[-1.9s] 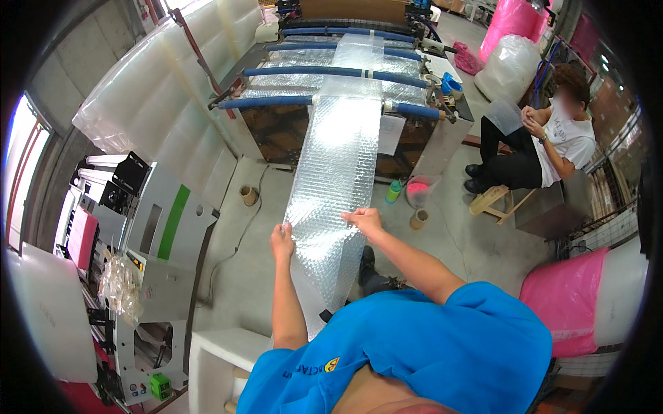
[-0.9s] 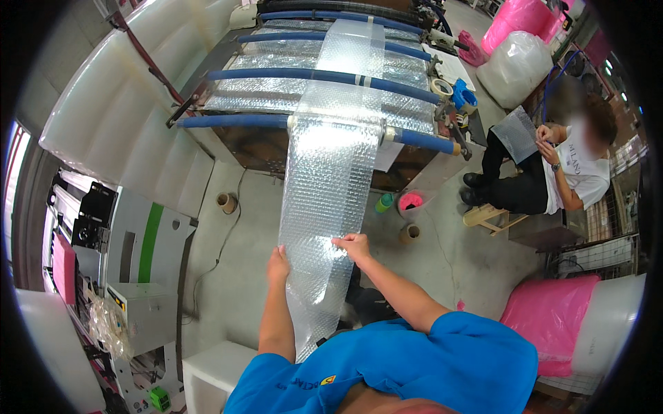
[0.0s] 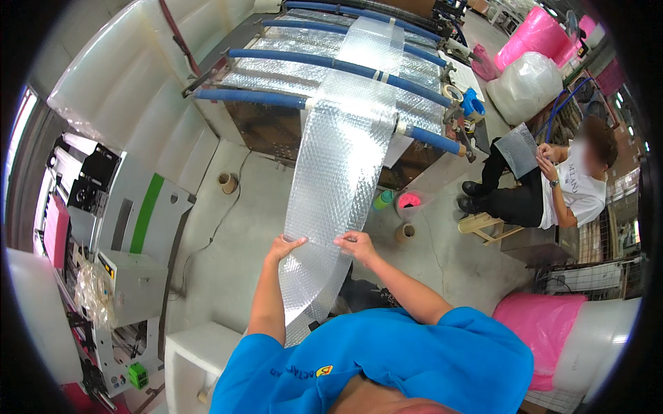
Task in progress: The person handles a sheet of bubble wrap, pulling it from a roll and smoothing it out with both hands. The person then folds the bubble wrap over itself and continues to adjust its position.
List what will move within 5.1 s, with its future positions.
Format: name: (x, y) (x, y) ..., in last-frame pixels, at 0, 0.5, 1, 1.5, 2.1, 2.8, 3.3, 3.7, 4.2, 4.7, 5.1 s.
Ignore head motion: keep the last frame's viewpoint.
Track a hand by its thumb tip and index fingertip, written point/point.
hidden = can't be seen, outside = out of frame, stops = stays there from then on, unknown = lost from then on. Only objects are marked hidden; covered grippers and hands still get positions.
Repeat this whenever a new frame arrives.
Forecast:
long clear bubble wrap sheet: (330, 191) (313, 216) (314, 226) (321, 215) (334, 181) (330, 183) (314, 216) (312, 222) (323, 208) (328, 192) (334, 167)
left hand: (306, 241)/(290, 237) (279, 259)/(264, 251) (262, 255)/(259, 262) (277, 259)/(271, 261) (296, 224)/(285, 225) (298, 243)/(286, 239) (270, 256)/(263, 258) (270, 255)/(264, 254) (279, 256)/(270, 253) (291, 256)/(279, 260) (300, 209)/(288, 215)
right hand: (339, 241)/(340, 240) (333, 253)/(332, 253) (329, 258)/(331, 257) (331, 256)/(333, 255) (343, 218)/(345, 220) (338, 224)/(341, 223) (332, 257)/(335, 259) (330, 256)/(333, 258) (329, 254)/(332, 253) (333, 256)/(336, 256) (343, 208)/(346, 209)

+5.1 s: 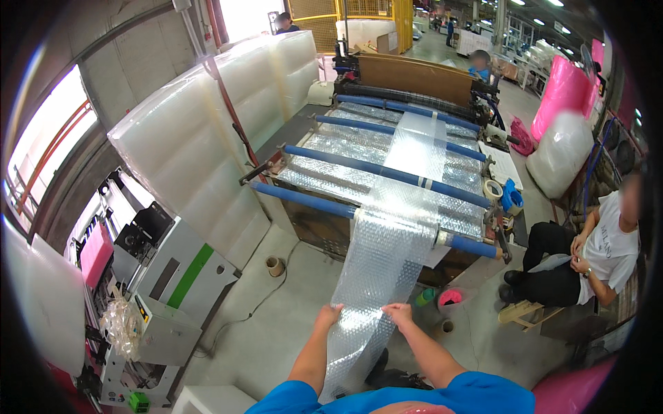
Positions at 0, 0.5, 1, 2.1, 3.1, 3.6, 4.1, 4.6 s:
long clear bubble wrap sheet: (378, 269) (376, 269) (359, 309) (361, 312) (376, 275) (375, 285) (367, 304) (364, 320)
left hand: (342, 306)/(330, 308) (346, 292)/(330, 292) (320, 354)/(306, 344) (311, 347)/(303, 345) (341, 293)/(333, 294) (345, 314)/(333, 307) (336, 332)/(320, 324) (329, 399)/(315, 383)
right hand: (383, 309)/(385, 309) (389, 291)/(393, 293) (358, 356)/(364, 359) (361, 357)/(363, 357) (386, 299)/(389, 301) (378, 315)/(384, 316) (367, 339)/(372, 342) (373, 335)/(377, 338)

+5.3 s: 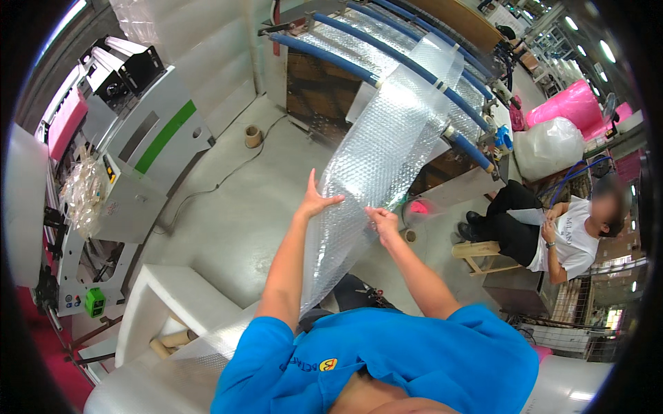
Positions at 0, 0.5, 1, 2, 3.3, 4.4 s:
long clear bubble wrap sheet: (363, 178) (372, 160) (381, 146) (362, 180) (367, 168) (368, 171)
left hand: (338, 199)/(313, 175) (332, 178)/(319, 176) (360, 150)/(343, 141) (318, 186)/(306, 190) (320, 213)/(304, 210) (328, 205)/(311, 193)
right hand: (367, 210)/(369, 214) (374, 186)/(376, 190) (403, 148)/(404, 151) (371, 207)/(371, 211) (359, 218)/(362, 219) (350, 223)/(351, 225)

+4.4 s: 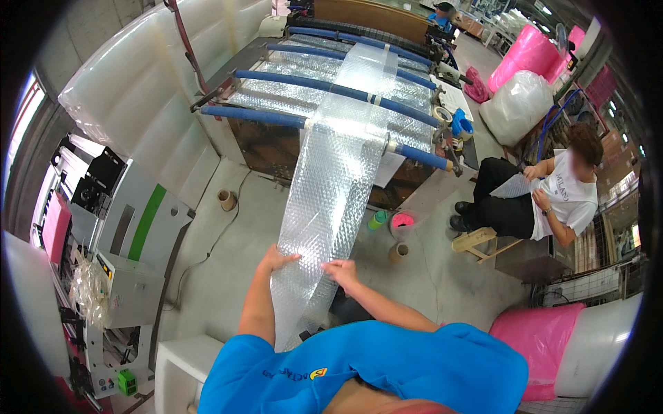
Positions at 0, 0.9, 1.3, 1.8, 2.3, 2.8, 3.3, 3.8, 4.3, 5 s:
long clear bubble wrap sheet: (327, 212) (309, 240) (318, 230) (326, 213) (330, 195) (325, 208) (314, 228) (309, 236) (317, 227) (327, 208)
left hand: (299, 256)/(283, 247) (254, 256)/(251, 265) (275, 267)/(261, 264) (283, 269)/(270, 268) (299, 214)/(287, 220) (300, 258)/(285, 253) (265, 267)/(260, 271) (262, 268)/(261, 272) (268, 271)/(266, 276) (281, 245)/(281, 253)
right hand: (323, 267)/(326, 268) (324, 270)/(324, 264) (323, 273)/(324, 271) (322, 275)/(327, 277) (341, 215)/(346, 220) (332, 252)/(333, 251) (326, 267)/(326, 265) (318, 282)/(320, 280) (322, 281)/(326, 281) (330, 253)/(333, 253)

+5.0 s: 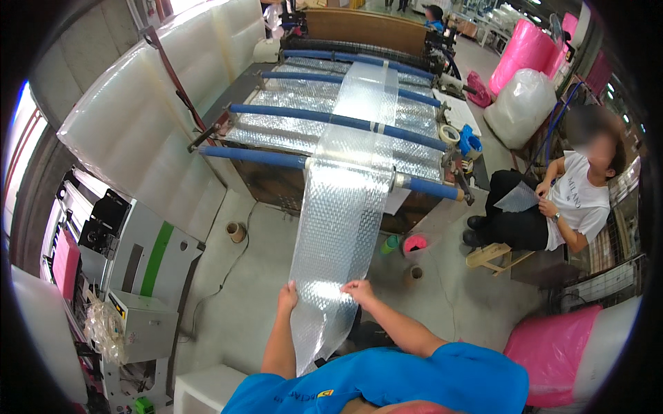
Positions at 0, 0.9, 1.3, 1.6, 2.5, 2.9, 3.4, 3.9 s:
long clear bubble wrap sheet: (337, 243) (332, 247) (326, 266) (324, 275) (321, 279) (332, 254) (334, 237) (333, 249)
left hand: (292, 282)/(292, 290) (304, 275)/(289, 276) (299, 298)/(287, 295) (295, 314)/(283, 307) (279, 333)/(274, 332) (294, 310)/(284, 308) (304, 260)/(289, 263) (307, 306)/(282, 304)
right hand: (342, 290)/(345, 289) (342, 291)/(344, 287) (342, 307)/(341, 302) (340, 317)/(337, 315) (336, 322)/(336, 321) (343, 291)/(344, 290) (354, 239)/(355, 238) (336, 308)/(340, 309)

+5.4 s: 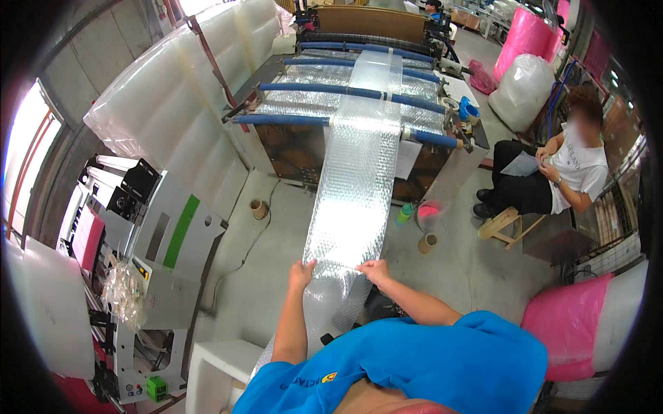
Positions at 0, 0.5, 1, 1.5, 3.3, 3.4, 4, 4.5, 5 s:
long clear bubble wrap sheet: (350, 212) (356, 198) (359, 179) (354, 198) (356, 198) (356, 196) (358, 176) (350, 189) (349, 200)
left hand: (315, 262)/(304, 264) (327, 236)/(318, 243) (338, 200)/(328, 204) (327, 257)/(316, 256) (324, 252)/(314, 251) (325, 248)/(314, 247) (338, 196)/(328, 197) (327, 206)/(323, 211) (341, 217)/(322, 210)
right hand: (356, 268)/(361, 271) (365, 240)/(369, 244) (373, 195)/(375, 199) (362, 243)/(367, 244) (362, 252)/(366, 254) (363, 248)/(366, 250) (371, 193)/(374, 195) (379, 223)/(383, 223) (327, 254)/(311, 259)

